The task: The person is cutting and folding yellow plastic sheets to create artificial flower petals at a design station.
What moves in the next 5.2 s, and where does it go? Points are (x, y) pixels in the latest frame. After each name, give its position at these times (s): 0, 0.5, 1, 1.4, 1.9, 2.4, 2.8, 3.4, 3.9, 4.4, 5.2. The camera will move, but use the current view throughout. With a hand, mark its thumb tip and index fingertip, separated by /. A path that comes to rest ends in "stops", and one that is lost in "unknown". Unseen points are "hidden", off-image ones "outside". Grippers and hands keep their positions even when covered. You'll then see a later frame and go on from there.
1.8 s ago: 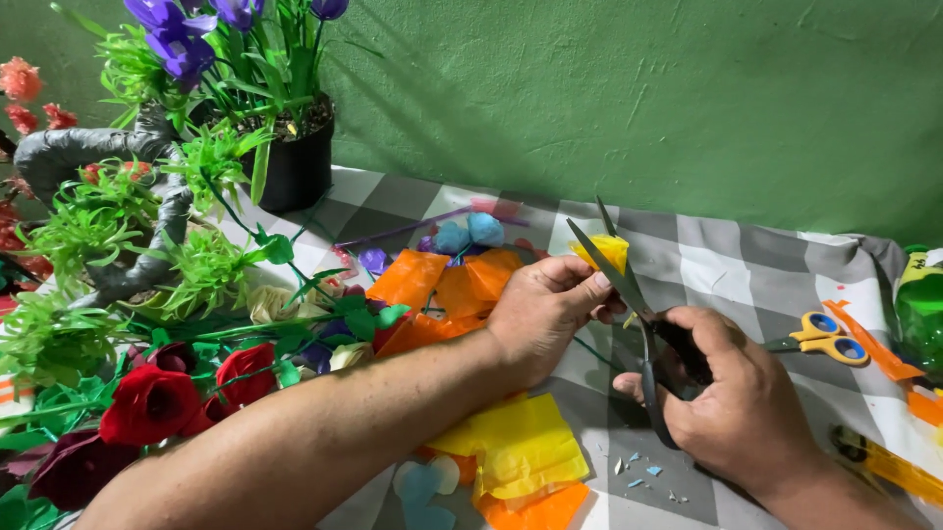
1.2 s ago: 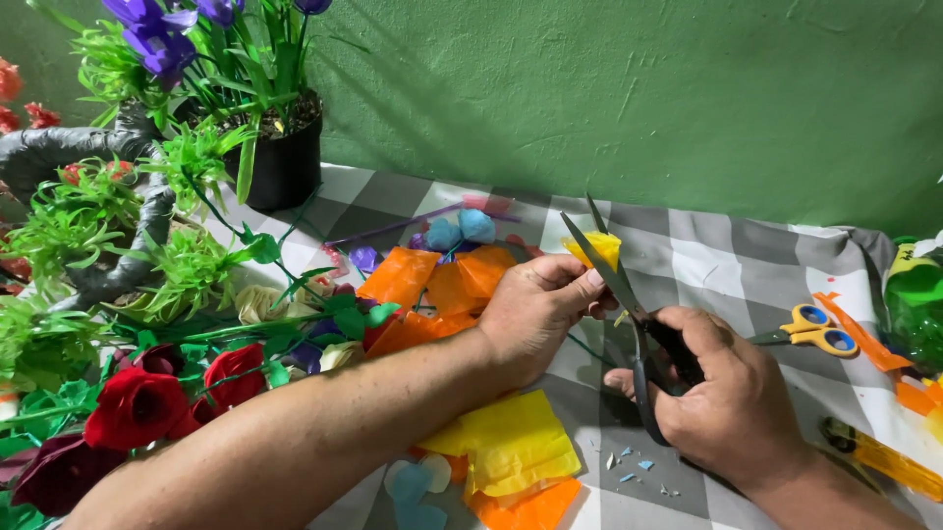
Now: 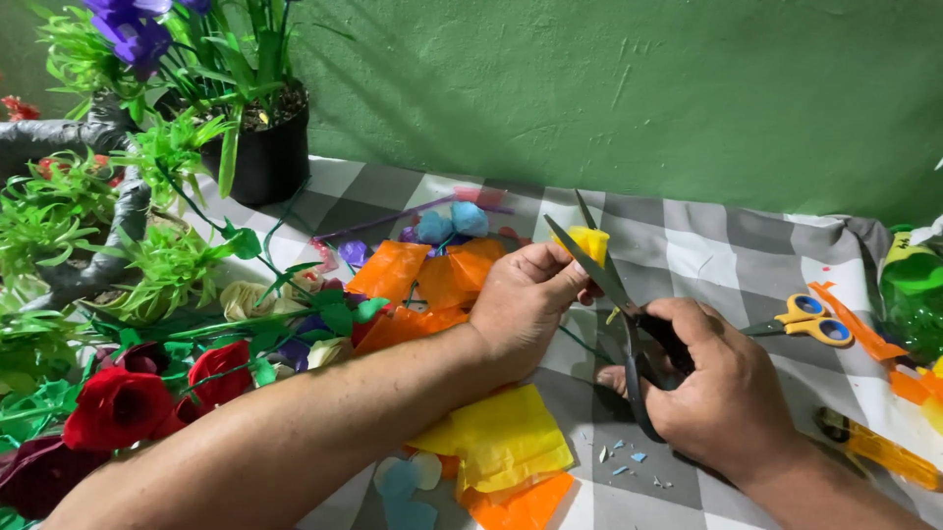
large black-handled scissors: (629, 308) (633, 313) (645, 320) (636, 312) (637, 313) (640, 315) stops
left hand: (592, 264)/(581, 271) (600, 272)/(592, 284) (602, 268)/(592, 281) (598, 267)/(583, 279) (597, 269)/(594, 273) (601, 270)/(603, 278) (600, 271)/(593, 282) (601, 264)/(602, 269) (598, 267)/(604, 265) (600, 271)/(605, 274) (601, 276)/(599, 286)
right hand: (610, 381)/(647, 320) (612, 381)/(650, 327) (630, 385)/(643, 337) (622, 395)/(646, 337) (611, 392)/(651, 334) (611, 391)/(656, 334) (617, 389)/(653, 338) (612, 396)/(654, 323) (610, 395)/(650, 333) stops

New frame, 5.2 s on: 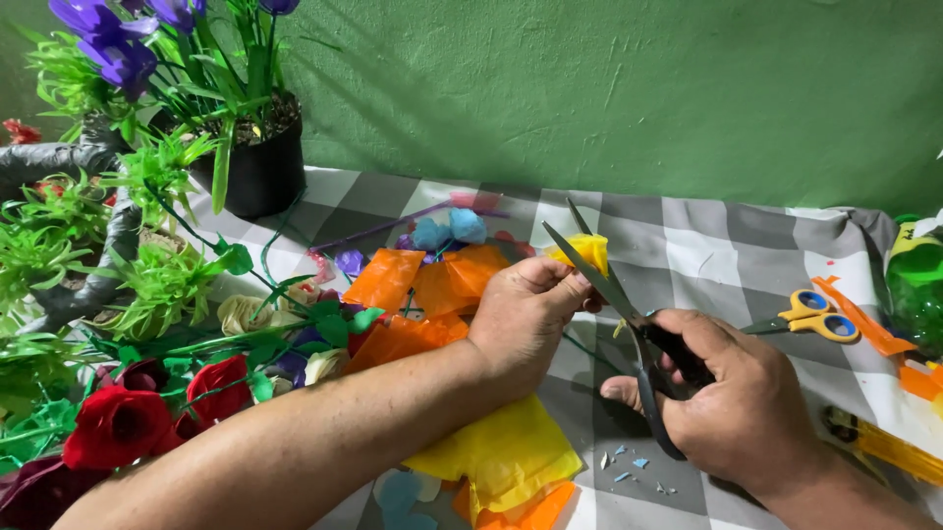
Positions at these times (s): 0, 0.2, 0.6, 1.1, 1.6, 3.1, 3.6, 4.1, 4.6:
small folded yellow petal piece: (584, 253) (587, 253) (586, 253) (581, 251) (584, 252) (586, 252) (592, 259) (583, 243) (607, 269)
right hand: (609, 395)/(647, 339) (607, 400)/(648, 334) (614, 395)/(645, 332) (615, 394)/(637, 333) (614, 394)/(644, 338) (621, 392)/(650, 360) (614, 394)/(659, 360) (620, 388)/(652, 353) (625, 399)/(659, 339)

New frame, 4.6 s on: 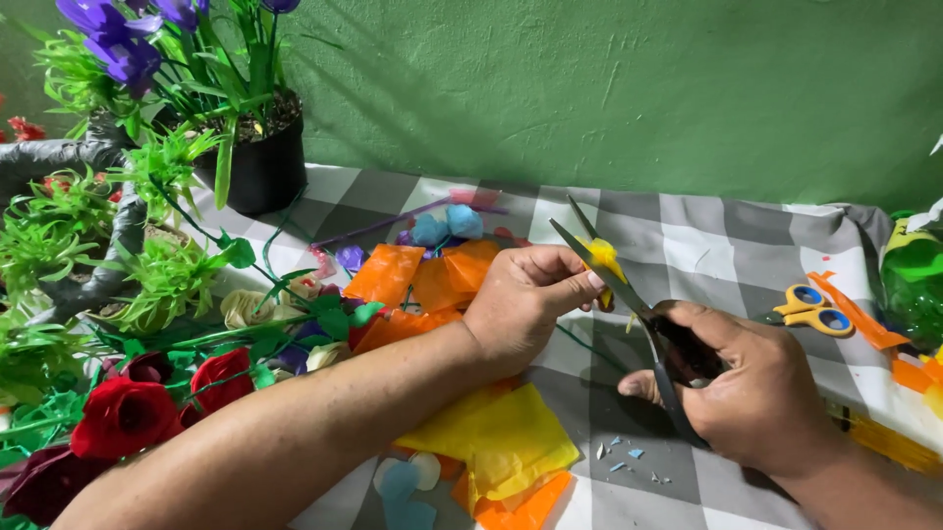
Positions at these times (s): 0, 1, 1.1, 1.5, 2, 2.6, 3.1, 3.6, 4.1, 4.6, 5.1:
small folded yellow petal piece: (603, 262) (602, 259) (603, 261) (604, 265) (598, 266) (598, 275) (596, 282) (592, 300) (583, 259) (593, 265) (601, 276)
left hand: (605, 280)/(595, 293) (596, 266)/(593, 276) (600, 266)/(597, 284) (600, 270)/(591, 287) (597, 266)/(590, 282) (600, 270)/(585, 289) (600, 281)/(584, 301) (600, 281)/(582, 300) (582, 250)/(580, 264) (594, 259)/(592, 274) (604, 269)/(600, 282)
right hand: (621, 390)/(654, 330) (624, 387)/(650, 328) (625, 387)/(649, 327) (631, 389)/(659, 344) (637, 392)/(667, 353) (648, 398)/(675, 357) (655, 401)/(660, 347) (666, 393)/(665, 332) (625, 390)/(656, 321) (613, 387)/(646, 316) (622, 375)/(654, 320)

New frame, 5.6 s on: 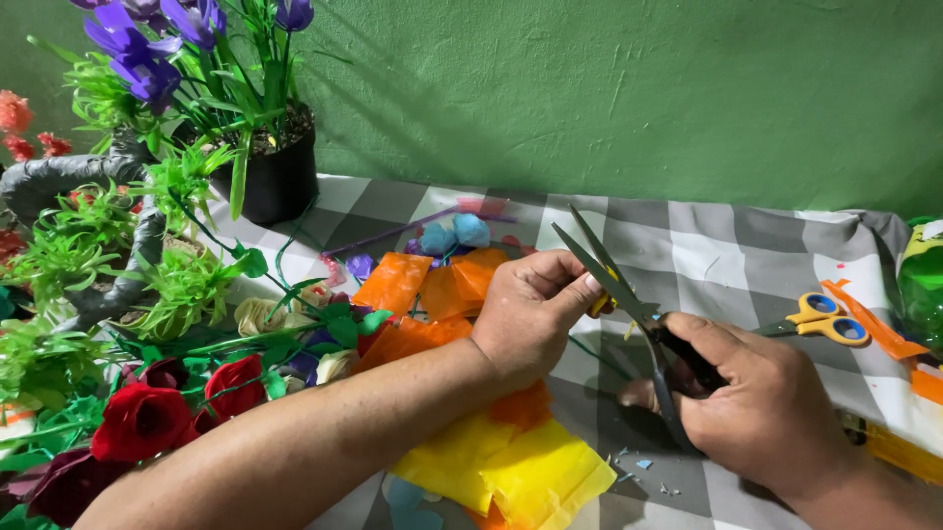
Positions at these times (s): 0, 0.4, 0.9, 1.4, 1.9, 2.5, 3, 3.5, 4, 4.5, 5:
large black-handled scissors: (647, 322) (656, 323) (664, 326) (666, 308) (689, 300) (681, 289) (675, 269) (646, 286) (659, 279) (660, 300) (647, 306)
small folded yellow petal piece: (603, 299) (602, 304) (606, 308) (581, 263) (590, 268) (593, 273) (621, 295) (641, 314) (602, 285) (594, 275) (597, 271)
left hand: (604, 277)/(602, 293) (605, 282)/(601, 301) (612, 289)/(597, 309) (581, 254)/(580, 265) (584, 261)/(584, 275) (592, 268)/(587, 281) (622, 293)/(623, 299) (638, 322)/(640, 313) (619, 300)/(615, 297) (606, 284)/(602, 287) (607, 288)/(609, 286)
right hand: (627, 393)/(662, 346) (637, 403)/(660, 343) (655, 402)/(675, 346) (647, 382)/(676, 332) (657, 378)/(694, 322) (671, 361)/(684, 295) (670, 343)/(654, 303) (642, 343)/(635, 326) (683, 330)/(654, 289) (684, 377)/(677, 299) (646, 395)/(664, 309)

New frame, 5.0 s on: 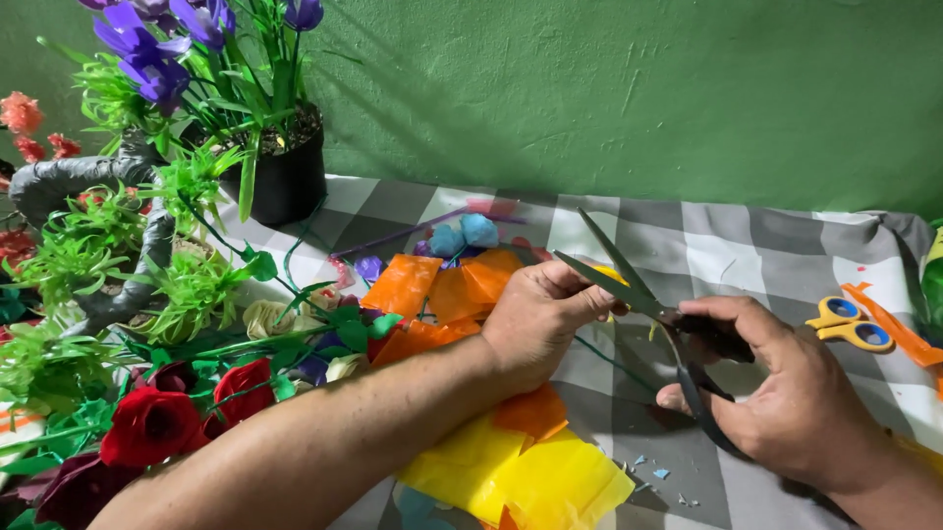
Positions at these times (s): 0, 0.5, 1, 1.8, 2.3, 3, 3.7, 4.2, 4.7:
large black-handled scissors: (663, 315) (663, 318) (673, 316) (704, 301) stops
small folded yellow petal piece: (609, 277) (609, 280) (602, 277) (611, 288) (608, 287) (645, 332) outside outside outside
crumpled yellow plastic offcut: (631, 300) (631, 300) (631, 300) (631, 300) (833, 234) (833, 275) stops
thin yellow plastic sheet: (566, 481) (566, 481) (566, 481) (566, 481) (566, 481) (566, 481) (566, 481) (546, 490) (615, 404)
left hand: (619, 294)/(621, 292) (622, 297)/(625, 297) (616, 287)/(613, 297) (623, 295)/(617, 302) (617, 295)/(609, 301) (650, 346)/(649, 337) (592, 267)/(634, 301) (600, 268)/(640, 305) (583, 256)/(641, 319)
right hand: (659, 404)/(678, 316) (654, 402)/(680, 315) (674, 386)/(694, 304) (672, 330)/(652, 274) (827, 280)/(828, 238) (649, 356)/(655, 352) outside (585, 526)/(552, 465) (663, 384)/(642, 383)

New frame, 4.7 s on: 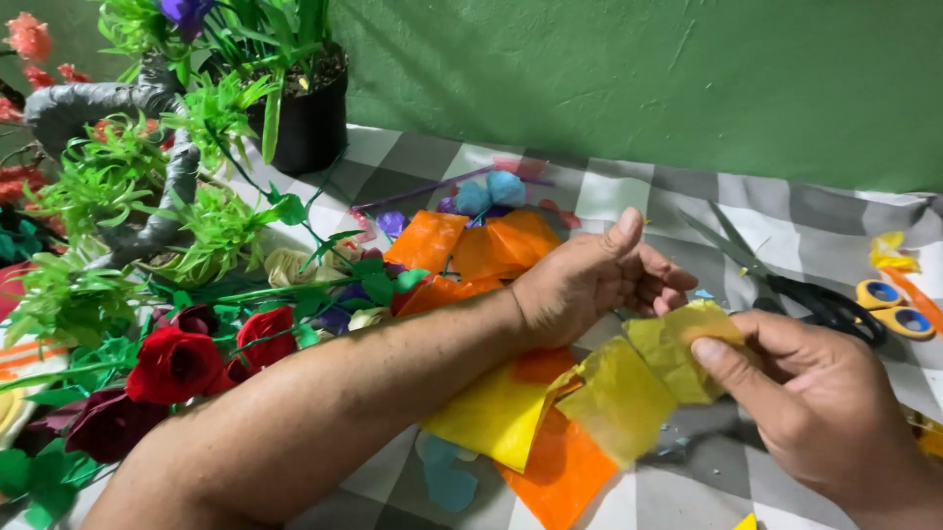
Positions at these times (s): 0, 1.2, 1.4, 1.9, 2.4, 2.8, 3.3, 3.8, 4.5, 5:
thin yellow plastic sheet: (653, 370) (699, 329) (692, 325) (711, 325) (709, 306) (713, 321) (714, 322) (720, 315) (719, 311) (709, 328)
left hand: (632, 215)/(685, 284) (659, 297)/(695, 266) (662, 297)/(697, 270) (684, 289)/(708, 275) (682, 294)/(670, 289) (665, 299)/(686, 295) (688, 319)/(681, 298) (697, 324)/(700, 301) (700, 319)/(690, 318) (699, 323)/(692, 320)
right hand: (703, 352)/(679, 350) (776, 315)/(713, 317) (734, 328)/(716, 314) (724, 333)/(739, 275) (720, 326)/(722, 290) (766, 344)/(738, 329) (789, 347)/(743, 315) (736, 327)/(728, 315) (723, 329)/(714, 310) (711, 337)/(707, 317)

